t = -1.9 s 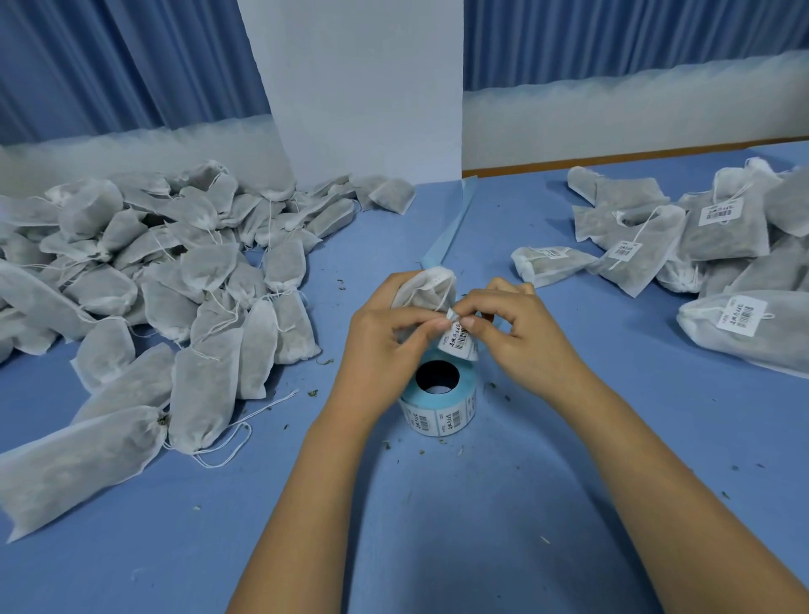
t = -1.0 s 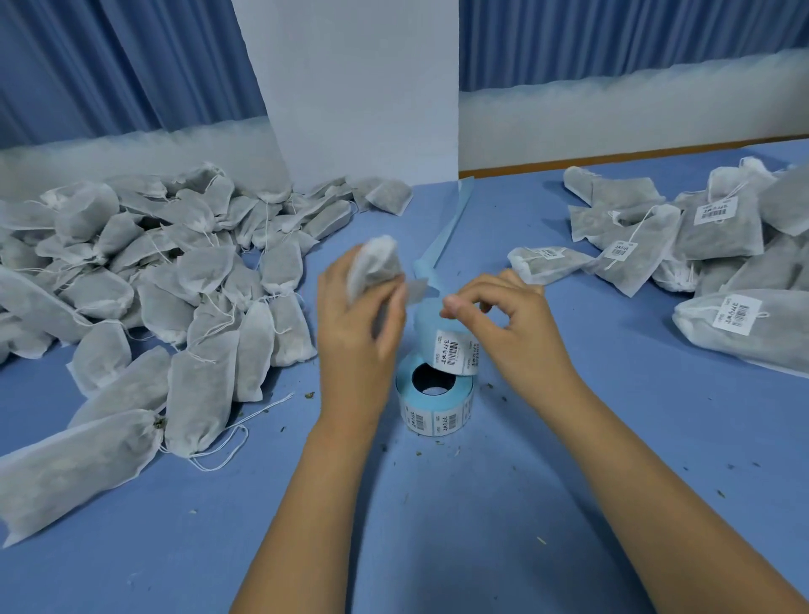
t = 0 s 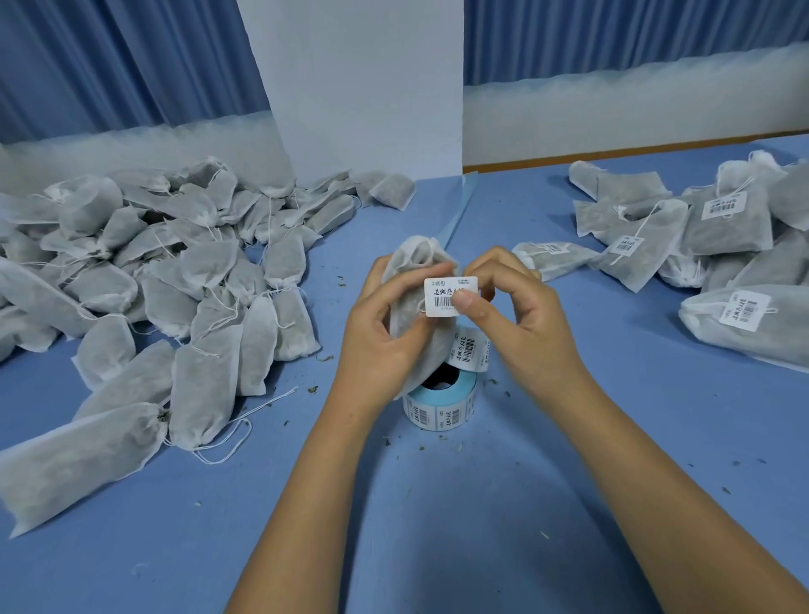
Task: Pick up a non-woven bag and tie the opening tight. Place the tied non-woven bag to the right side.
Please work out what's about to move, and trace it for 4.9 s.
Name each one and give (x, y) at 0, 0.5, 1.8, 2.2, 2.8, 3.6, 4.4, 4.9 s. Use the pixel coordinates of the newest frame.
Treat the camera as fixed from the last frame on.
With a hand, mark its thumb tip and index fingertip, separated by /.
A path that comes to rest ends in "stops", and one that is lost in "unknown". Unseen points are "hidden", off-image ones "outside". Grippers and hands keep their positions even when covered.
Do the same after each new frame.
white non-woven drawstring bag: (421, 310) (436, 321) (490, 282) (594, 271) (531, 232) stops
white non-woven drawstring bag: (258, 344) (258, 344) (258, 344) (258, 344) (258, 344) (253, 328) (305, 285) (419, 312)
white barcode sticker: (450, 296) (451, 302) (514, 253) hidden hidden hidden hidden hidden
left hand: (442, 309)/(452, 270) (446, 298)/(453, 266) (514, 258)/(513, 197) (634, 264)/(597, 222) (563, 260)/(577, 262) (279, 363)/(264, 338) (321, 289)/(318, 309) (437, 303)/(431, 275)
right hand: (452, 291)/(452, 305) (445, 295)/(464, 312) (503, 319)/(496, 294) (630, 282)/(626, 302) (530, 285)/(516, 289) (380, 349)/(370, 354) (411, 336)/(394, 318) (439, 307)/(431, 300)

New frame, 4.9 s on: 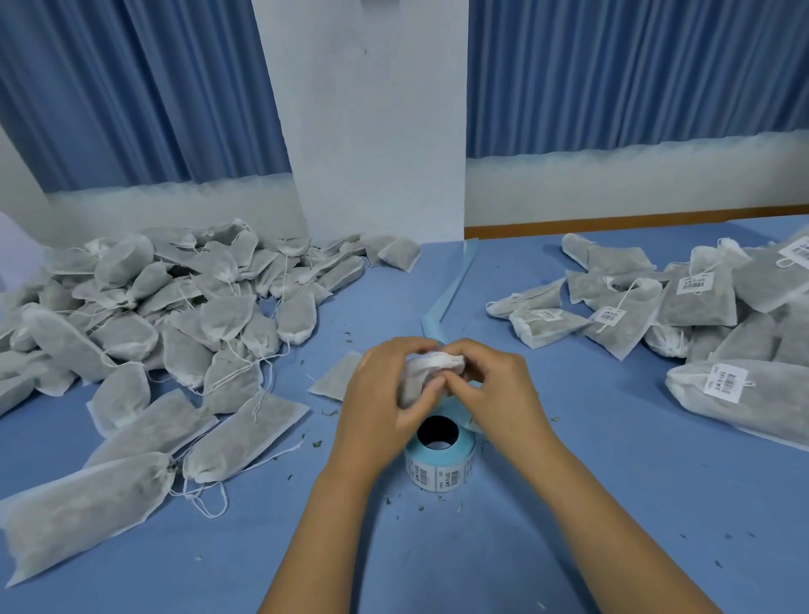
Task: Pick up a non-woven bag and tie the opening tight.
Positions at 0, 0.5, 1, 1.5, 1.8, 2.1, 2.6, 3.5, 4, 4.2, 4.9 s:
white non-woven drawstring bag: (423, 376) (407, 384) (380, 420) (369, 436) (387, 433) (384, 432) (398, 448) (371, 442) (370, 411) (393, 388) (391, 377)
left hand: (439, 368)/(435, 341) (400, 377)/(429, 363) (417, 377)/(419, 398) (405, 382)/(417, 363) (439, 404)/(441, 404) (411, 372)/(413, 373) (422, 376)/(427, 386) (383, 389)/(374, 409) (354, 360)/(359, 378) (394, 371)/(372, 328) (389, 377)/(396, 354)
right hand: (441, 370)/(433, 363) (443, 364)/(441, 370) (481, 338)/(478, 342) (426, 382)/(426, 388) (453, 359)/(448, 361) (425, 385)/(426, 391) (428, 373)/(435, 375) (489, 349)/(488, 355) (390, 433)/(386, 436) (406, 415)/(399, 413) (459, 414)/(457, 405)

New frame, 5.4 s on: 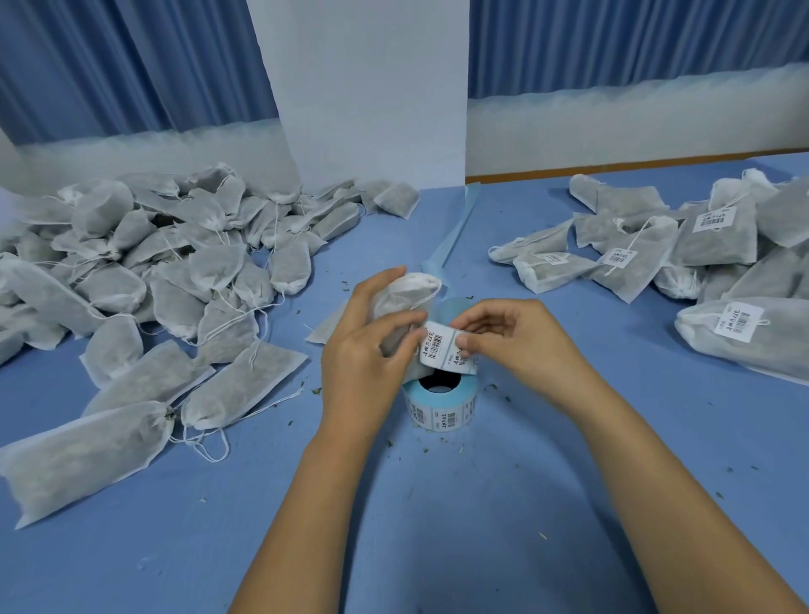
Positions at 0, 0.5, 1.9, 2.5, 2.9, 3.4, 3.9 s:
white non-woven drawstring bag: (402, 310) (387, 303) (420, 324) (303, 306) (394, 319) (396, 324) (387, 334)
blue roll of barcode labels: (440, 395) (440, 395) (429, 359) (407, 348) (434, 362) stops
white barcode sticker: (437, 344) (441, 328) (429, 339) (322, 297) (420, 320) (438, 314) (439, 317)
left hand: (423, 326)/(423, 313) (380, 310)/(405, 307) (431, 341)/(425, 326) (300, 300)/(311, 295) (398, 311)/(403, 312) (397, 305)/(397, 286) (382, 305)/(395, 299)
right hand: (453, 344)/(450, 332) (457, 328)/(461, 323) (437, 333)/(437, 329) (434, 375)/(431, 376) (425, 336)/(432, 308) (440, 319)/(453, 319) (443, 328)/(457, 309)

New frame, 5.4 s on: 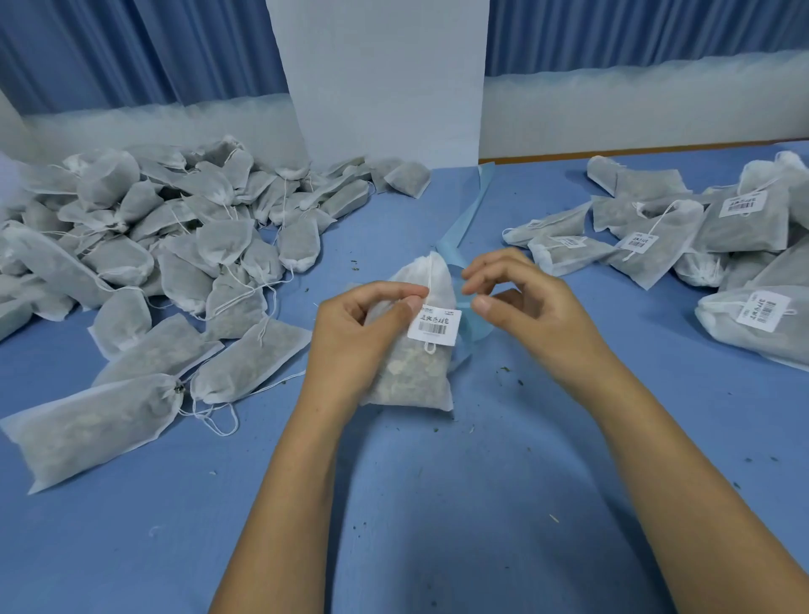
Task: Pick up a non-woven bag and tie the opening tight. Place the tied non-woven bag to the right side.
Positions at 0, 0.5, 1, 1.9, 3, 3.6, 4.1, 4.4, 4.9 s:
white non-woven drawstring bag: (415, 338) (424, 316) (484, 310) (740, 210) stops
white non-woven drawstring bag: (370, 303) (370, 303) (370, 303) (370, 303) (409, 281) (430, 307) (388, 375) (403, 395) (406, 336)
white barcode sticker: (434, 325) (442, 307) (506, 296) hidden (733, 194) stops
left hand: (419, 298)/(426, 289) (443, 315)/(435, 267) (494, 297)/(471, 274) (643, 270)/(614, 271) (411, 271)/(401, 284) (435, 301)/(459, 262) (450, 310)/(465, 308) (448, 315)/(464, 326) (443, 321)/(455, 308)
right hand: (464, 307)/(461, 299) (440, 316)/(459, 287) (515, 280)/(515, 286) (670, 252)/(664, 242) (428, 284)/(445, 247) (467, 313)/(457, 285) (481, 288)/(471, 295) (501, 271)/(497, 275) (464, 306)/(460, 313)

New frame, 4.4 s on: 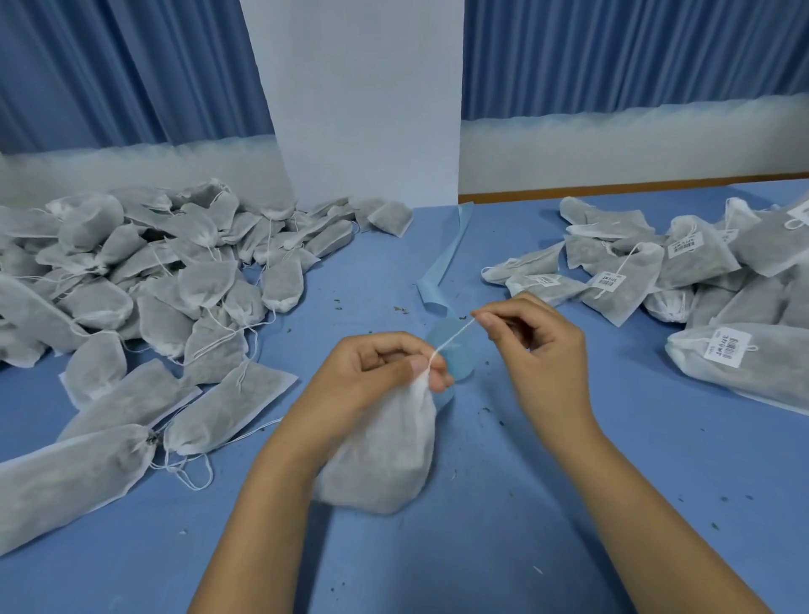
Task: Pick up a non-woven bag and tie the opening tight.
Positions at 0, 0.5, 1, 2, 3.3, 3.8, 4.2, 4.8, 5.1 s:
white non-woven drawstring bag: (383, 443) (386, 381) (389, 396) (386, 414) (398, 358) (340, 326) (392, 326) (411, 338) (400, 334)
white barcode sticker: hidden hidden hidden hidden hidden (413, 384) (427, 349) (428, 354) (420, 352)
left hand: (425, 363)/(441, 374) (422, 365)/(434, 353) (433, 351)/(436, 359) (428, 342)/(440, 354) (405, 335)/(390, 314) (339, 330)/(348, 321) (399, 345)/(414, 339) (431, 352)/(426, 349) (404, 340)/(409, 351)
right hand: (477, 316)/(473, 321) (442, 351)/(438, 358) (448, 341)/(447, 349) (454, 339)/(454, 346) (414, 364)/(419, 357) (426, 381)/(426, 386) (438, 348)/(436, 350) (437, 355)/(431, 355) (439, 356)/(432, 357)

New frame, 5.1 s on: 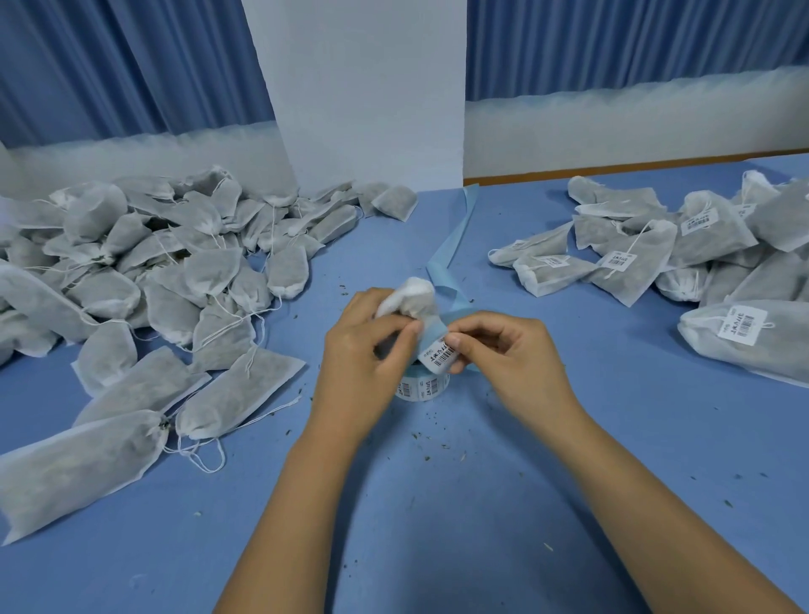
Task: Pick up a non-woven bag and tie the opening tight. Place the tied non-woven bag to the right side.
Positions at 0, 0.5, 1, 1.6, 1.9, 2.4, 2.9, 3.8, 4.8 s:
white non-woven drawstring bag: (407, 317) (383, 307) (420, 320) (411, 322) (435, 336) (440, 341) (440, 343) (654, 367) (593, 186)
white barcode sticker: (427, 334) (417, 320) (453, 339) (443, 323) (436, 329) (448, 329) (439, 327) (638, 336) hidden
left hand: (411, 323)/(416, 333) (396, 302)/(400, 289) (447, 333)/(430, 311) (413, 321)/(419, 268) (432, 351)/(454, 278) (452, 332)/(460, 287) (449, 316)/(408, 241) (608, 331)/(603, 339) (409, 302)/(420, 292)
right hand: (446, 338)/(440, 338) (447, 321)/(455, 350) (455, 321)/(451, 351) (455, 328)/(460, 339) (451, 330)/(450, 337) (449, 328)/(471, 348) (452, 323)/(456, 324) (654, 358)/(656, 389) (452, 349)/(437, 351)

